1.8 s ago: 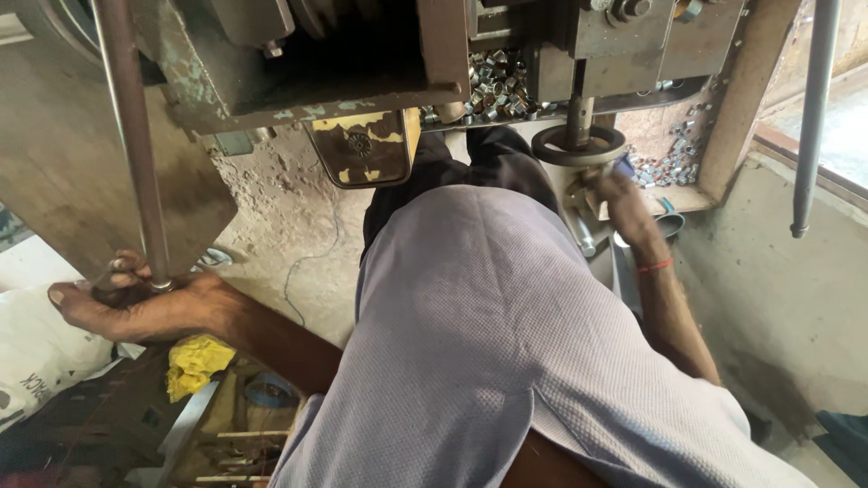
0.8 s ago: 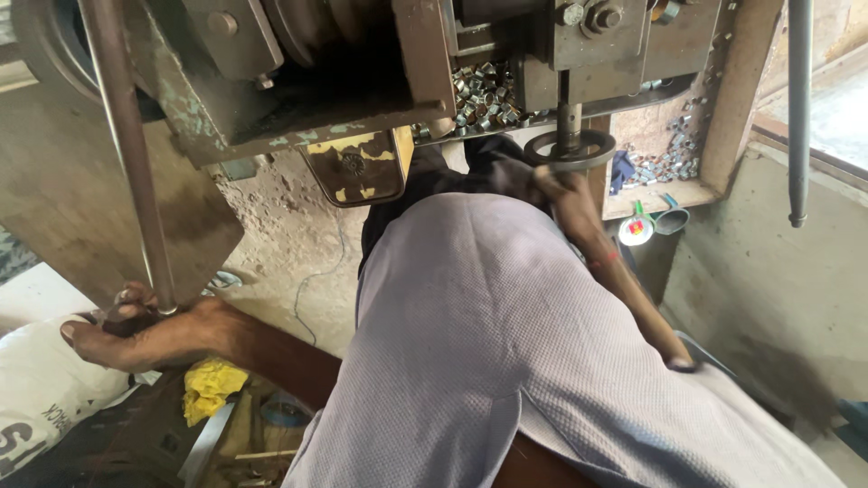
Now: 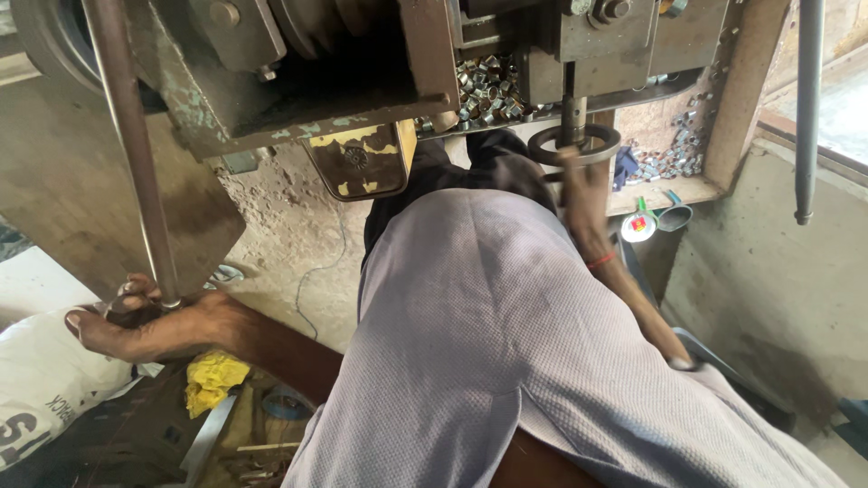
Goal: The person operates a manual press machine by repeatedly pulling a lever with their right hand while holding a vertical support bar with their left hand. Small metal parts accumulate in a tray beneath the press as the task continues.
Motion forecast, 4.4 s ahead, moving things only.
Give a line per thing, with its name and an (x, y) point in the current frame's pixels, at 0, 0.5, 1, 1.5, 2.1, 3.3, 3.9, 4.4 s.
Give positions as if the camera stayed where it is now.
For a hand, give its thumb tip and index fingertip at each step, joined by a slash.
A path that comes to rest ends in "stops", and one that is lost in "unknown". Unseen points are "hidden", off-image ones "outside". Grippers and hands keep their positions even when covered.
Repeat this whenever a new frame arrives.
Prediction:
left hand: (82, 327)/(69, 309) (74, 329)/(67, 303) (69, 338)/(60, 310) (74, 332)/(63, 307) (77, 335)/(62, 310) (73, 332)/(68, 310) (73, 325)/(64, 307) (68, 320)/(89, 305)
right hand: (568, 156)/(559, 167) (535, 181)/(534, 176) (529, 166)/(529, 156) (587, 150)/(564, 167) (644, 132)/(592, 157) (559, 183)/(556, 159) (640, 130)/(589, 135) (592, 148)/(578, 159)

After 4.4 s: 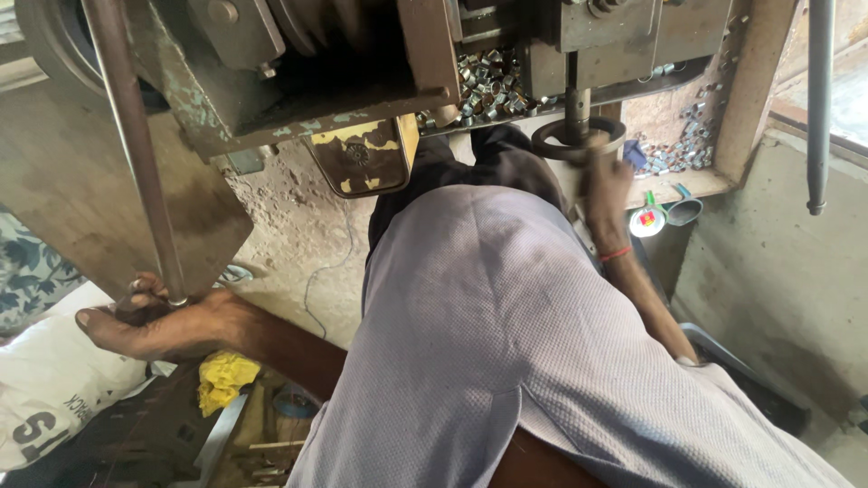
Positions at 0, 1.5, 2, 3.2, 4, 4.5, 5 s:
left hand: (79, 322)/(100, 307) (80, 327)/(69, 308) (83, 323)/(73, 305) (86, 321)/(80, 307) (79, 319)/(72, 300) (79, 313)/(82, 296) (74, 314)/(79, 294)
right hand: (596, 143)/(582, 155) (576, 150)/(561, 161) (652, 124)/(596, 151) (553, 151)/(549, 141) (642, 127)/(591, 134) (637, 127)/(595, 155) (597, 167)/(582, 184)

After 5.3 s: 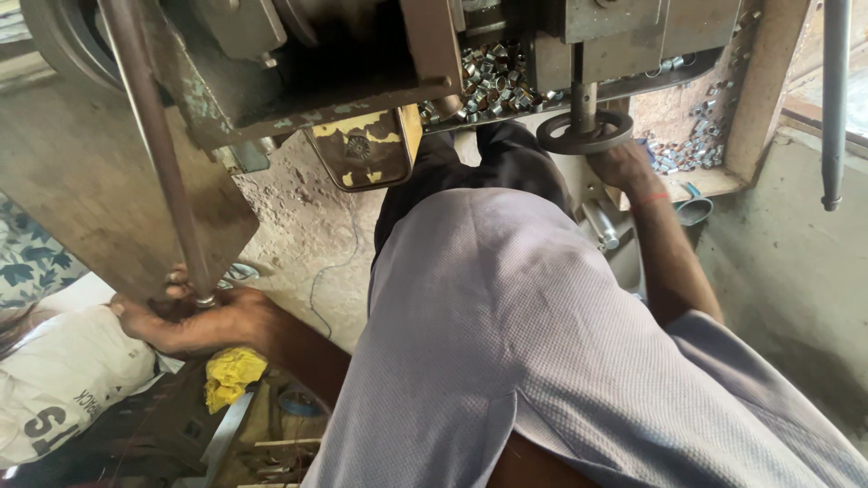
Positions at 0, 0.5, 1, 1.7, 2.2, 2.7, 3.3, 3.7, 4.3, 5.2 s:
long steel lever: (159, 145) (150, 139) (146, 141) (145, 141) (167, 140) (169, 139) (159, 136) (158, 137) (160, 141) (200, 140)
left hand: (123, 311)/(116, 281) (103, 323)/(101, 306) (95, 316)/(93, 297) (86, 314)/(94, 294) (136, 318)/(126, 292) (126, 324)/(126, 296) (100, 325)/(106, 306) (102, 317)/(101, 302) (104, 319)/(107, 302) (194, 308)/(160, 296)
right hand: (587, 144)/(582, 140) (612, 144)/(608, 124) (666, 119)/(609, 136) (555, 134)/(551, 132) (585, 141)/(580, 134) (542, 149)/(537, 143) (559, 159)/(553, 163) (674, 121)/(620, 148) (552, 147)/(554, 143) (593, 149)/(592, 139)

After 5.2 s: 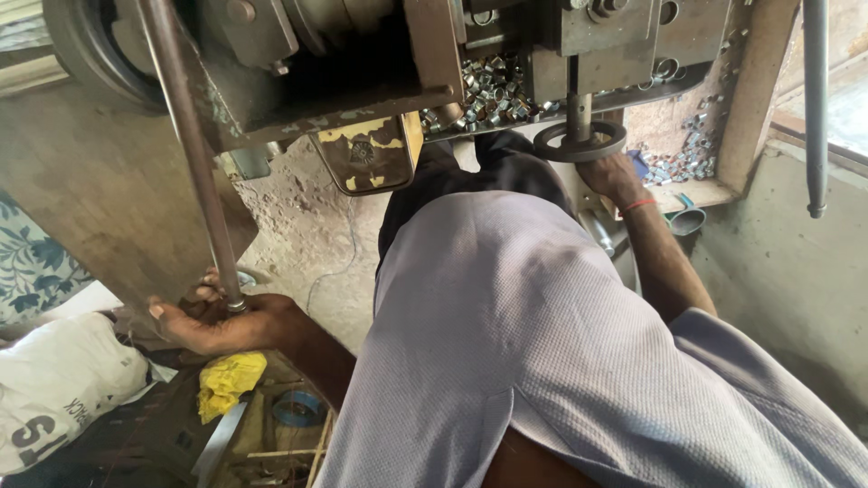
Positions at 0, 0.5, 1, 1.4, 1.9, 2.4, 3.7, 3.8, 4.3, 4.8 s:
long steel lever: (194, 149) (179, 147) (156, 121) (163, 120) (163, 118) (158, 126) (231, 164) (227, 161) (195, 152) (171, 116)
left hand: (184, 315)/(151, 303) (129, 320)/(148, 307) (94, 325)/(130, 306) (107, 320)/(116, 295) (114, 317)/(114, 298) (105, 318)/(103, 302) (268, 300)/(226, 311) (261, 296)/(217, 306) (163, 331)/(158, 306) (115, 332)/(146, 312)
right hand: (579, 159)/(577, 150) (535, 159)/(538, 157) (548, 158)/(544, 151) (660, 124)/(608, 132) (668, 123)/(624, 167) (549, 142)/(544, 154) (587, 158)/(594, 160) (587, 158)/(593, 161) (582, 150)/(584, 145) (586, 170)/(581, 155)

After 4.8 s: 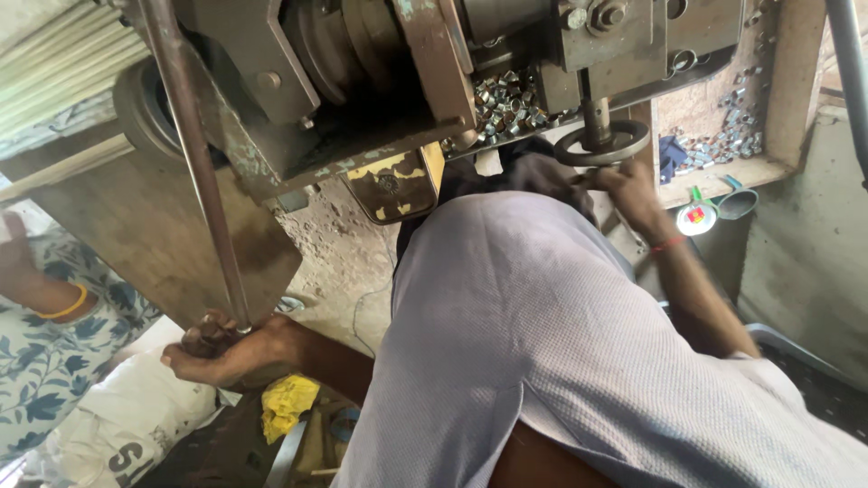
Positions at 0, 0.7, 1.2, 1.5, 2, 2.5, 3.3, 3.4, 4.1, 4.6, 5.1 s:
long steel lever: (201, 168) (202, 164) (201, 164) (202, 165) (193, 183) (251, 200) (263, 211) (262, 214) (228, 213) (205, 208) (198, 191)
dark metal handwheel: (601, 142) (601, 141) (599, 142) (599, 144) (591, 145) (589, 151) (570, 146) (567, 145) (569, 136) (581, 145) (585, 153)
left hand: (161, 359)/(188, 341) (166, 355)/(173, 335) (166, 352)/(169, 333) (166, 352)/(172, 331) (159, 346)/(158, 328) (259, 323)/(244, 312) (289, 313)/(282, 316) (289, 313)/(280, 317) (211, 361)/(209, 320) (186, 371)/(201, 357) (173, 376)/(199, 358)
right hand: (597, 175)/(590, 161) (662, 129)/(620, 139) (676, 124)/(630, 157) (677, 121)/(636, 164) (556, 163)/(553, 160) (592, 158)/(589, 159) (533, 173)/(526, 165) (538, 166)/(529, 156) (545, 159)/(534, 149) (540, 165)/(540, 161) (563, 189)/(558, 186)

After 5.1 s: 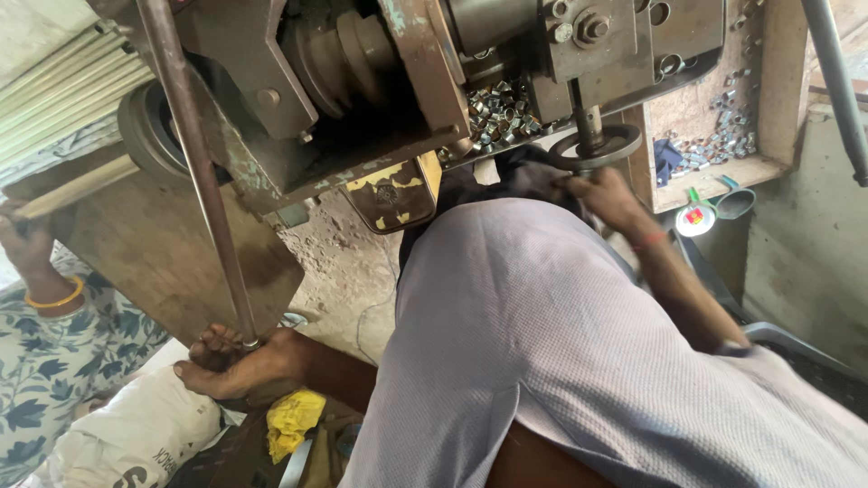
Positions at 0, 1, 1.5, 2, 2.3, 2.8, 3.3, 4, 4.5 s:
long steel lever: (205, 178) (199, 167) (196, 168) (202, 168) (200, 170) (201, 170) (202, 171) (198, 167) (195, 162)
left hand: (174, 369)/(202, 351) (162, 354)/(174, 337) (164, 354)/(182, 340) (171, 351)/(168, 337) (174, 353)/(168, 341) (176, 354)/(170, 342) (174, 362)/(169, 347) (173, 356)/(171, 342) (165, 352)/(175, 337)
right hand: (572, 183)/(566, 181) (593, 156)/(591, 148) (621, 152)/(581, 176) (657, 152)/(599, 171) (662, 147)/(607, 154) (670, 148)/(623, 182) (673, 144)/(633, 182) (672, 139)/(636, 180) (670, 134)/(634, 176)

